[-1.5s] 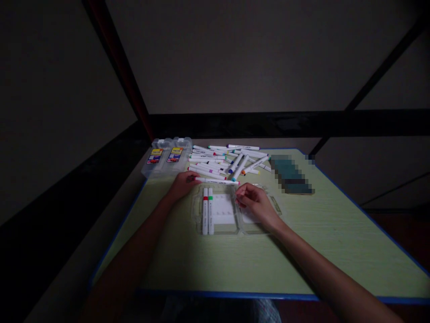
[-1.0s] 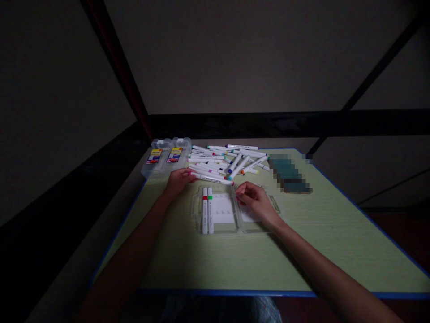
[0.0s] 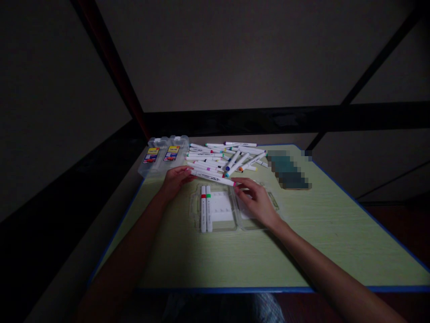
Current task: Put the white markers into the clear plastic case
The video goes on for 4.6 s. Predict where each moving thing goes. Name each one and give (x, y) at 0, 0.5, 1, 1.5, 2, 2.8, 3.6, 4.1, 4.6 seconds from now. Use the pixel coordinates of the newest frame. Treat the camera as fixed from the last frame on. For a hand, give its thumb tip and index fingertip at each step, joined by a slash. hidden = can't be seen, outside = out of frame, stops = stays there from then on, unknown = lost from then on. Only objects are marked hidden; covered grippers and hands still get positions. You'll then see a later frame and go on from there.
white marker with pink cap: (213, 178) (211, 184) (211, 190) (211, 198) (211, 200) (211, 205) stops
left hand: (192, 171)/(192, 169) (192, 170)/(194, 168) (197, 171)/(194, 172) (202, 173)/(201, 175) (208, 176)/(209, 175) (212, 185)/(211, 180) stops
right hand: (237, 190)/(230, 182) (231, 197)/(223, 193) (225, 210)/(216, 203) (218, 221)/(211, 209) (214, 229)/(209, 216) (212, 235)/(211, 224) (213, 234)/(213, 227) stops

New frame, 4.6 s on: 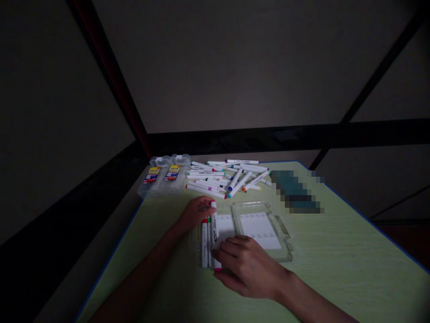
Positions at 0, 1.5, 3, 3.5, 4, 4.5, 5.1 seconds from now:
white marker with pink cap: (216, 235) (215, 235) (219, 214) (231, 207) (268, 195) (272, 187) (271, 183)
left hand: (215, 210)/(215, 204) (214, 210)/(214, 204) (201, 195)/(202, 191) (202, 195)/(204, 194) (203, 196)/(204, 196) stops
right hand: (217, 274)/(216, 263) (217, 278)/(216, 262) (234, 239)/(225, 233) (244, 232)/(240, 229) (263, 206)/(266, 214) (268, 199)/(270, 204) (272, 199)/(273, 201)

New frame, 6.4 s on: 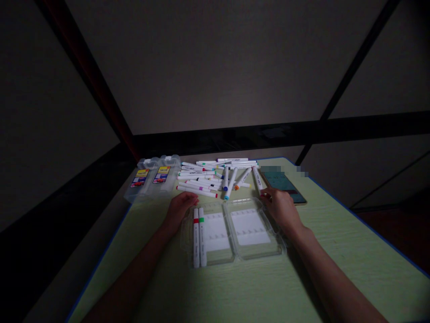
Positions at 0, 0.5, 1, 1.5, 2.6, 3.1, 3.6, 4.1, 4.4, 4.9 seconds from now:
white marker with red cap: (198, 192) (198, 192) (198, 192) (198, 192) (203, 196) (206, 193) (216, 197) (222, 201) (221, 198) (219, 193)
left hand: (197, 199)/(197, 199) (197, 198)/(197, 199) (198, 198)/(198, 199) (198, 183)/(198, 180) (203, 197)/(205, 195) (204, 195)/(207, 192) (214, 200)/(218, 196) (222, 208)/(223, 201) (209, 188)/(206, 201) (197, 183)/(197, 181)
right hand: (264, 197)/(260, 195) (265, 196)/(260, 193) (237, 207)/(244, 216) (227, 228)/(235, 232) (229, 227)/(236, 232) (233, 217)/(238, 224) (233, 209)/(235, 199) (235, 207)/(237, 202) (238, 204)/(241, 199) (234, 210)/(236, 201)

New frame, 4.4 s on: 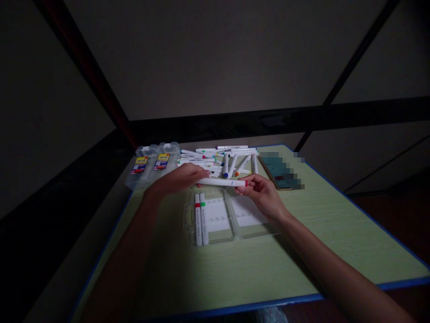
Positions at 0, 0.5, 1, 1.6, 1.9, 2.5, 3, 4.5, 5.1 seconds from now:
white marker with red cap: (222, 182) (220, 178) (216, 184) (209, 206) (209, 212) (211, 208) (211, 202) (212, 218) (212, 217)
left hand: (209, 173)/(206, 186) (197, 169)/(197, 167) (200, 168)/(200, 163) (207, 177)/(207, 176) (209, 181)/(210, 182) (210, 181)/(209, 181) (208, 176)/(207, 175) (211, 189)/(208, 187) (210, 188)/(206, 187)
right hand: (239, 188)/(241, 183) (234, 193)/(236, 185) (229, 201)/(230, 195) (212, 236)/(224, 234) (211, 245)/(225, 239) (215, 236)/(215, 229) (216, 233)/(211, 225) (213, 250)/(209, 222) (216, 247)/(208, 216)

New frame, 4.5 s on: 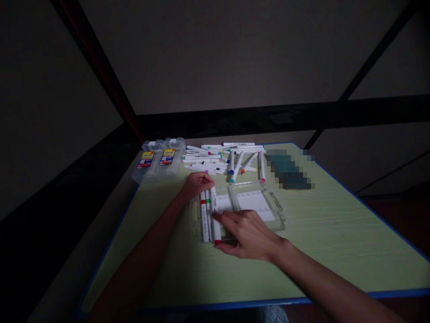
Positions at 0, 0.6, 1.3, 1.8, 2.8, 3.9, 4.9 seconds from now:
white marker with red cap: (216, 214) (216, 213) (216, 213) (215, 214) (216, 205) (240, 166) (265, 163)
left hand: (215, 186)/(212, 184) (214, 185)/(210, 184) (215, 186)/(211, 184) (214, 185)/(211, 183) (209, 177)/(210, 174) stops
right hand: (217, 246)/(213, 218) (220, 243)/(212, 213) (220, 244)/(213, 214) (219, 244)/(213, 212) (218, 241)/(212, 218) (240, 194)/(234, 183) (264, 181)/(261, 176)

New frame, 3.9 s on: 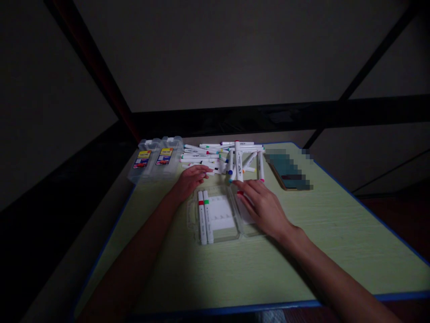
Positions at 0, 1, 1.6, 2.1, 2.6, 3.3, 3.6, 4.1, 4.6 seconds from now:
white marker with pink cap: (261, 167) (261, 167) (261, 167) (259, 165) (246, 167) stops
white marker with red cap: (239, 167) (265, 163) (264, 163) (263, 164) (249, 167) stops
left hand: (206, 176)/(208, 170) (206, 176)/(208, 172) (206, 176)/(208, 171) (206, 176)/(208, 172) (207, 176)/(208, 172) (207, 177)/(209, 173) (209, 178)/(210, 172) (199, 171)/(202, 168) (196, 177)/(199, 175)
right hand: (239, 195)/(233, 184) (263, 182)/(260, 176) (259, 181)/(259, 175) (258, 181)/(258, 179) (251, 182)/(249, 177) (253, 178)/(255, 186) (252, 179)/(254, 185) (254, 179)/(253, 186) (245, 189)/(248, 196)

